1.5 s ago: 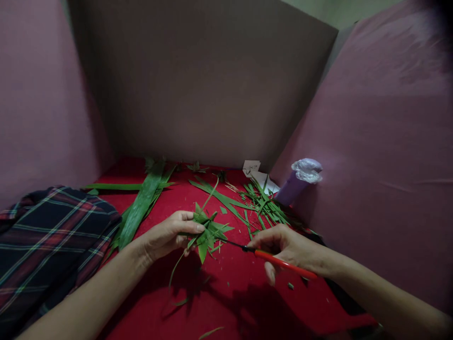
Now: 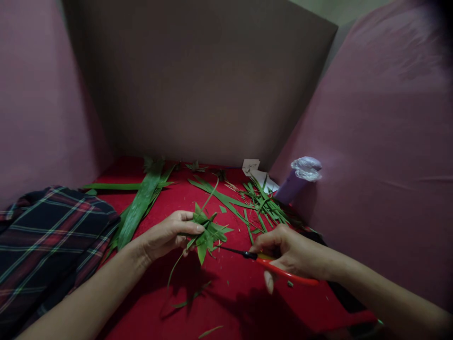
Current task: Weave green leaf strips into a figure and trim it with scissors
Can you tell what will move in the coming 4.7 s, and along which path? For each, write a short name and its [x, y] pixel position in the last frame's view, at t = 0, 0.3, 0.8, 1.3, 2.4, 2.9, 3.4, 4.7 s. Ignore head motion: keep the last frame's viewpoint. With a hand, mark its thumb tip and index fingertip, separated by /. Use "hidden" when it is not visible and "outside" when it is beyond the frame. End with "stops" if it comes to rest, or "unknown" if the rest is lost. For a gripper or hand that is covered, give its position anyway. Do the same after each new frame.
woven green leaf figure: [208, 232] [206, 228] [206, 225] [208, 227] [200, 214] [199, 211] [191, 204] [193, 215]
scissors with red and yellow handles: [262, 260] [246, 254] [250, 245] [256, 233] stops
left hand: [204, 230]/[206, 229] [203, 224]/[206, 226] [206, 223]/[212, 222] [207, 224]/[212, 224] [203, 211]/[201, 212] [201, 211]/[194, 204] [196, 205]/[191, 201] [184, 204]/[178, 205]
right hand: [264, 267]/[257, 272] [249, 261]/[240, 254] [220, 231]/[220, 232] [218, 231]/[220, 233] [224, 218]/[220, 225] [213, 219]/[211, 220] [206, 234]/[209, 224] [203, 253]/[202, 256]

